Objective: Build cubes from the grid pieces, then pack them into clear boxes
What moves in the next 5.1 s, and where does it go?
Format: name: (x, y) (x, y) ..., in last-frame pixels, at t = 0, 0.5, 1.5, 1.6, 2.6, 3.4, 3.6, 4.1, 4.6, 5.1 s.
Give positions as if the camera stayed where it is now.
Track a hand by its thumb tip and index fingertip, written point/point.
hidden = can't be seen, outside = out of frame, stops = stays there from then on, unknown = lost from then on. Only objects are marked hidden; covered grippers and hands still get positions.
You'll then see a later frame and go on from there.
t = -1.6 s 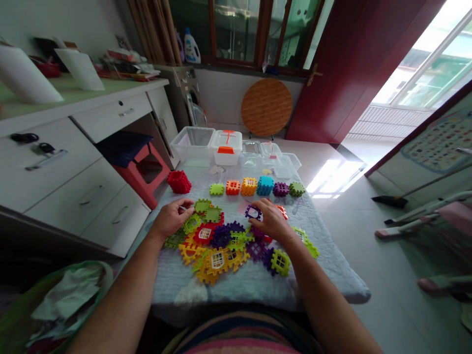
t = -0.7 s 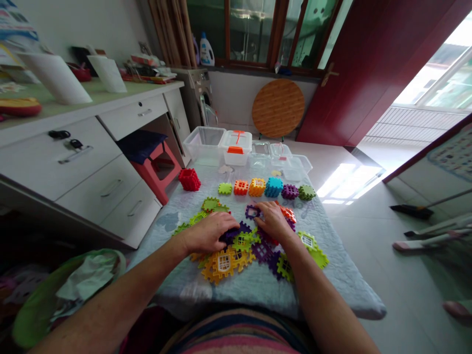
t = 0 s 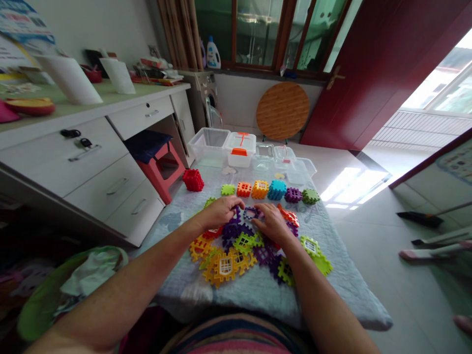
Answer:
dark purple window piece: (251, 213) (255, 213) (254, 213) (250, 208) hidden (215, 189) stops
dark purple grid piece: (236, 214) (252, 210) (253, 211) (249, 207) hidden (215, 187) stops
olive green grid piece: (223, 213) (223, 213) (223, 213) (223, 213) (223, 213) (223, 213) (223, 213) (223, 213) (241, 212) (250, 226)
olive green grid piece: (210, 203) (210, 203) (210, 203) (210, 203) (210, 203) (210, 203) (210, 203) (209, 201) (217, 207) (225, 214)
left hand: (234, 212)/(245, 212) (247, 210)/(258, 205) (250, 218)/(257, 204) (245, 213)/(253, 197) (218, 197)/(223, 189) (209, 199)/(217, 194) (207, 214)/(216, 198) (208, 208)/(211, 196) (240, 217)/(241, 209) (228, 204)/(232, 203)
right hand: (254, 220)/(253, 209) (261, 220)/(255, 205) (271, 218)/(265, 200) (271, 218)/(266, 199) (271, 217)/(266, 203) (269, 218)/(263, 206) (268, 219)/(262, 208) (268, 220)/(261, 212) (267, 220)/(260, 212) (264, 222)/(258, 213)

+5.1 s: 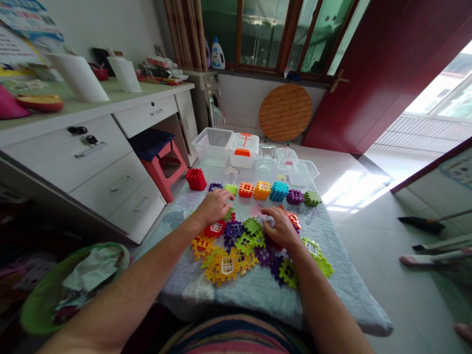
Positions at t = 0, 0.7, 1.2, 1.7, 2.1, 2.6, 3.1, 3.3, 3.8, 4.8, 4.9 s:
olive green grid piece: (252, 226) (257, 224) (261, 217) (261, 219) (262, 214) (263, 216) (263, 217) (262, 218) (263, 214) (267, 214) (281, 209)
olive green grid piece: (228, 213) (226, 213) (241, 211) (241, 214) (241, 213) (258, 211) (261, 215) (261, 216) (264, 211) (267, 212) (281, 207)
left hand: (231, 204)/(234, 203) (220, 211)/(225, 209) (231, 214)/(241, 211) (240, 223)/(245, 208) (239, 220)/(245, 208) (257, 206)/(261, 204) (250, 201)/(254, 198) (218, 196)/(219, 193) (207, 203)/(207, 200) stops
right hand: (266, 223)/(260, 214) (263, 221)/(260, 216) (272, 224)/(264, 219) (262, 225)/(261, 211) (268, 218)/(265, 207) (281, 212)/(275, 203) (259, 224)/(261, 206) (260, 225)/(259, 207) (272, 219)/(266, 202) (272, 222)/(259, 203) (285, 217)/(275, 197)

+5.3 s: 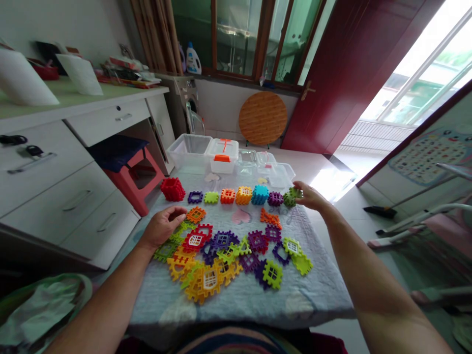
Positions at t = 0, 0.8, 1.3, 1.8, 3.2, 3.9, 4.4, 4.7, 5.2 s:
orange grid piece: (195, 215) (195, 215) (195, 215) (195, 215) (213, 216) (212, 216) (226, 195) stops
left hand: (186, 216)/(187, 212) (186, 216)/(186, 213) (187, 217)/(187, 213) (188, 216)/(188, 213) (210, 224)/(219, 215) (203, 220)/(216, 218) (226, 204)/(228, 193) (228, 198)/(231, 189) (224, 197)/(225, 180)
right hand: (297, 200)/(292, 185) (294, 203)/(286, 186) (292, 200)/(290, 186) (247, 232)/(243, 227) stops

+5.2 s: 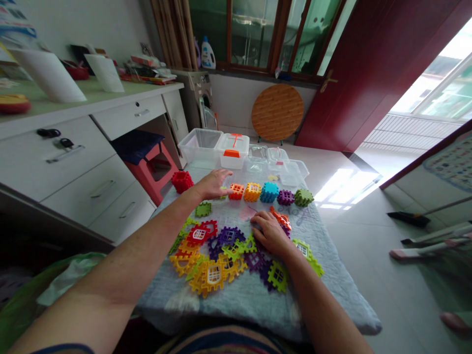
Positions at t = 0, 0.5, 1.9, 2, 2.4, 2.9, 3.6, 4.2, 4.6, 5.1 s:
olive green grid piece: (204, 209) (203, 208) (232, 216) (232, 216) (245, 216) (308, 192) (306, 194) stops
red piece with white window: (198, 234) (198, 234) (198, 234) (198, 234) (198, 234) (198, 234) (198, 234) (198, 234) (205, 233) (208, 227)
bunch of colorful grid pieces: (221, 270) (221, 270) (221, 270) (221, 270) (221, 270) (221, 270) (221, 270) (221, 270) (222, 260) (218, 249)
left hand: (231, 192)/(233, 175) (201, 217)/(207, 205) (200, 222)/(199, 214) (203, 220)/(201, 213) (200, 223)/(198, 212) (198, 223)/(195, 214) (197, 224)/(195, 214) (202, 298)/(204, 241) (215, 276)/(212, 234) (205, 247)/(199, 224)
right hand: (254, 229)/(249, 224) (254, 229)/(250, 225) (233, 223)/(235, 213) (234, 223)/(235, 214) (249, 224)/(241, 210) (310, 200)/(305, 186) (307, 203)/(304, 185) (260, 302)/(257, 253) (250, 273)/(248, 243) (238, 258)/(236, 241)

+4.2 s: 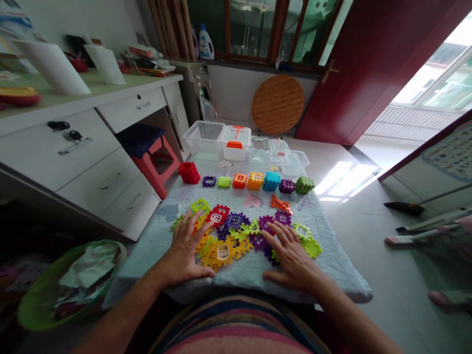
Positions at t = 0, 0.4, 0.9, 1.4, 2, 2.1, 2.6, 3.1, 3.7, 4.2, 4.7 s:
yellow window piece: hidden hidden (228, 227) (229, 224) (249, 206) (253, 205) (256, 209) hidden hidden hidden hidden
dark purple grid piece: hidden hidden hidden hidden hidden hidden hidden (231, 209) (229, 209) (228, 196) (223, 204)
bunch of colorful grid pieces: (229, 249) (230, 240) (226, 230) (217, 230) stops
left hand: (213, 273)/(213, 225) (224, 255)/(219, 218) (215, 228)/(207, 209) (186, 215)/(188, 206) (192, 214)/(195, 208) (193, 214)/(195, 208) (194, 215)/(198, 209) (194, 214)/(198, 209) (226, 216)/(232, 208) (228, 198)/(229, 195) (218, 209)/(227, 193)
right hand: (265, 275)/(261, 234) (256, 252)/(252, 226) (244, 238)/(242, 223) (229, 232)/(228, 220) (250, 208)/(248, 203) (253, 206)/(254, 198) (257, 206)/(253, 200) (252, 217)/(247, 216) (256, 216)/(252, 219) (250, 221)/(248, 224) (247, 211)/(248, 211)

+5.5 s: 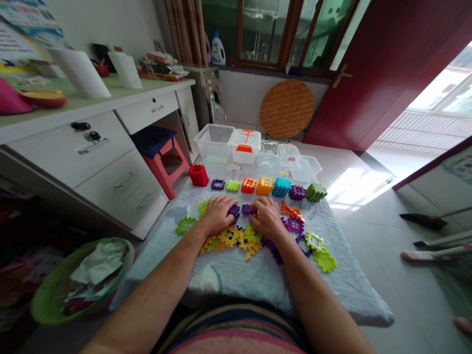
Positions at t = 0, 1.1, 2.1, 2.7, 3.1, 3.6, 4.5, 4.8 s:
dark purple grid piece: (234, 211) (251, 210) (222, 180) (222, 185) (223, 185) (222, 184) (219, 181) (219, 181)
dark purple grid piece: (249, 209) (254, 212) (223, 182) (223, 186) (223, 187) (222, 186) (219, 183) (219, 183)
red piece with white window: (225, 216) (225, 216) (225, 216) (225, 216) (225, 216) (225, 216) (235, 207) (247, 207)
left hand: (231, 215)/(239, 204) (248, 216)/(252, 209) (218, 188)/(223, 179) (215, 189)/(222, 182) (216, 191)/(222, 184) (220, 188)/(230, 178) (232, 208)/(238, 204) (248, 208)/(252, 200)
right hand: (253, 215)/(252, 213) (268, 205)/(266, 199) (268, 205)/(266, 200) (270, 204)/(267, 200) (270, 205)/(267, 200) (269, 205)/(266, 201) (265, 208)/(260, 205) (265, 208)/(261, 204)

